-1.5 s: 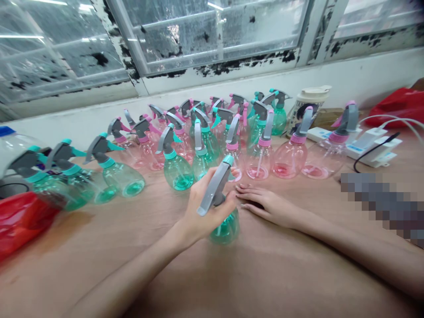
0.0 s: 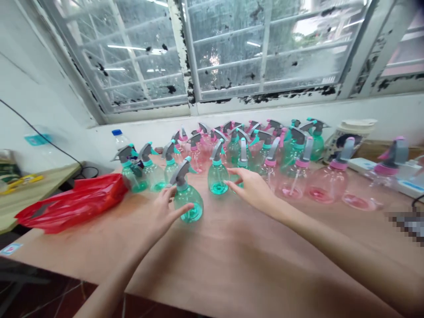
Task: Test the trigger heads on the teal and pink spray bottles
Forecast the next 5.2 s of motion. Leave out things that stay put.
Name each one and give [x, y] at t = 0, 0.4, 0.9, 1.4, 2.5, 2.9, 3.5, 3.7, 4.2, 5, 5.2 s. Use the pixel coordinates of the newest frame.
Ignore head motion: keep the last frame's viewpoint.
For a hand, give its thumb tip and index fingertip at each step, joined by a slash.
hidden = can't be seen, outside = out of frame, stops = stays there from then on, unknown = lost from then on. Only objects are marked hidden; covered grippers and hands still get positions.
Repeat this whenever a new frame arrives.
teal spray bottle with grey trigger head: [187, 194] [189, 180] [195, 173] [194, 171] [194, 167] stops
teal spray bottle with grey trigger head: [217, 171] [214, 172] [215, 172] [215, 179] [231, 237] [249, 217] [258, 211] stops
left hand: [192, 203]/[183, 192] [193, 186]/[183, 175] [199, 179]/[187, 166] [196, 182]/[184, 165] [245, 217]/[245, 198] [258, 204]/[269, 185] [268, 200]/[276, 194] [269, 200]/[278, 191] [269, 200]/[278, 184] [267, 198]/[274, 194] [268, 197]/[277, 184]
right hand: [228, 185]/[226, 175] [211, 171]/[217, 157] [209, 172]/[218, 168] [207, 181]/[217, 172] [236, 276]/[233, 224] [278, 225]/[273, 208] [274, 227]/[271, 209] [275, 222]/[270, 208] [278, 222]/[270, 207] stops

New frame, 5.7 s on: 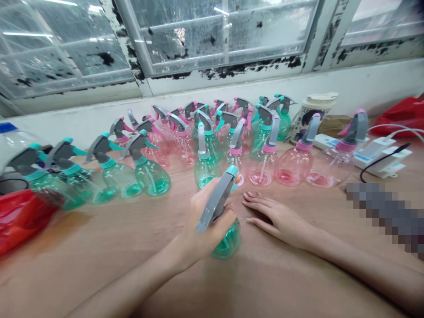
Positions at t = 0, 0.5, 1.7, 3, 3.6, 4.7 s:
left hand: [231, 207]/[235, 204] [229, 209]/[240, 188] [232, 205]/[240, 184] [232, 207]/[237, 191] [234, 203]/[239, 186] [238, 203]/[240, 185]

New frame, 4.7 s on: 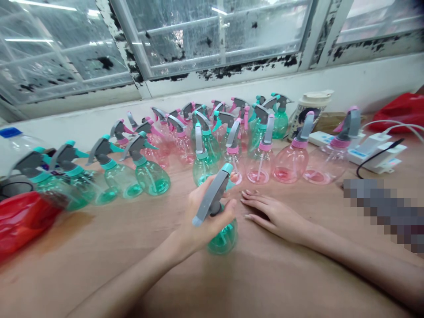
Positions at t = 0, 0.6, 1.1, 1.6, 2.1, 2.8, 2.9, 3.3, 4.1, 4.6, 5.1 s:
teal spray bottle with grey trigger head: [220, 216] [221, 216] [218, 219] [165, 216] [172, 184] [181, 169] [179, 168] [175, 170] stops
pale teal spray bottle with grey trigger head: [203, 163] [203, 163] [203, 163] [203, 163] [205, 170] [213, 200] [213, 199] [213, 200] [215, 234] [216, 216] [215, 213]
left hand: [233, 200]/[235, 183] [238, 208]/[227, 184] [231, 228]/[219, 203] [172, 221]/[162, 207] [179, 189]/[165, 176] [185, 172]/[171, 157] [184, 172]/[171, 158] [180, 181]/[161, 160] [227, 212]/[227, 191] [224, 197]/[230, 184] [223, 199]/[229, 189]
right hand: [248, 217]/[240, 201] [247, 217]/[239, 201] [244, 211]/[236, 201] [205, 175]/[212, 157] [197, 174]/[208, 158] [201, 212]/[220, 191] [201, 213]/[221, 192] [201, 213]/[217, 188] [209, 275]/[211, 215] [247, 216]/[239, 201] [249, 217]/[239, 202]

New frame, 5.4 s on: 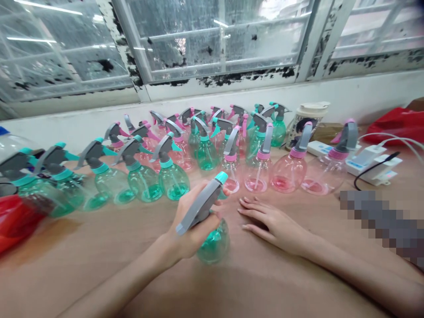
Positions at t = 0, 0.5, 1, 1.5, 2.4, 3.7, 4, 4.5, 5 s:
left hand: [219, 212]/[223, 203] [215, 211]/[220, 190] [215, 210]/[221, 189] [216, 209]/[219, 197] [216, 209]/[221, 191] [215, 207]/[216, 196] [216, 206]/[216, 196] [215, 207]/[217, 197] [213, 209]/[215, 204]

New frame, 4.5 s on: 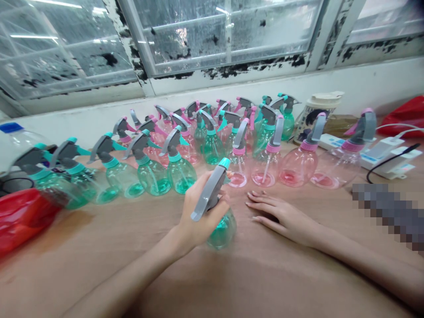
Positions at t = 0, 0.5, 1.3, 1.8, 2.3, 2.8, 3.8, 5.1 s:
pale teal spray bottle with grey trigger head: [219, 212] [216, 215] [218, 213] [218, 213] [217, 213] [218, 212] [217, 216] [207, 164]
left hand: [225, 198]/[227, 189] [223, 201]/[225, 196] [223, 202]/[232, 185] [226, 202]/[234, 184] [227, 197]/[228, 184] [226, 193]/[229, 177] [236, 199]/[226, 176] [187, 227]/[188, 208]
right hand: [257, 220]/[245, 206] [257, 220]/[245, 206] [257, 220]/[245, 206] [257, 220]/[246, 206] [257, 220]/[246, 206] [257, 220]/[246, 206] [212, 239]/[214, 198] [207, 173]/[216, 162]

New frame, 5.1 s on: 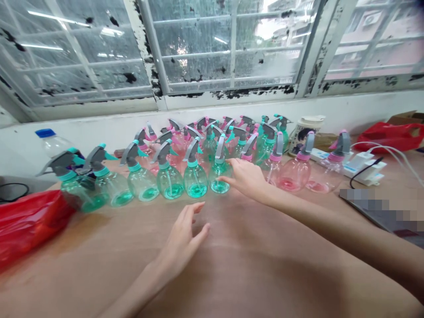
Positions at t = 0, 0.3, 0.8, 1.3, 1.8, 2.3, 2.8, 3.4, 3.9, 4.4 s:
pink spray bottle with grey trigger head: [246, 157] [246, 157] [249, 164] [261, 197] [271, 243] [278, 221] [275, 209] [278, 205] [280, 204] hidden
left hand: [206, 223]/[206, 207] [212, 217]/[211, 202] [228, 215]/[223, 202] [253, 206]/[234, 182] [267, 215]/[261, 195] [264, 208]/[274, 186] [263, 203]/[266, 196] [266, 203]/[272, 184] [266, 203]/[275, 184] unknown
right hand: [221, 177]/[228, 167] [248, 164]/[255, 162] [239, 166]/[251, 162] [246, 201]/[253, 188] [255, 272]/[250, 222] [267, 227]/[258, 207] stops

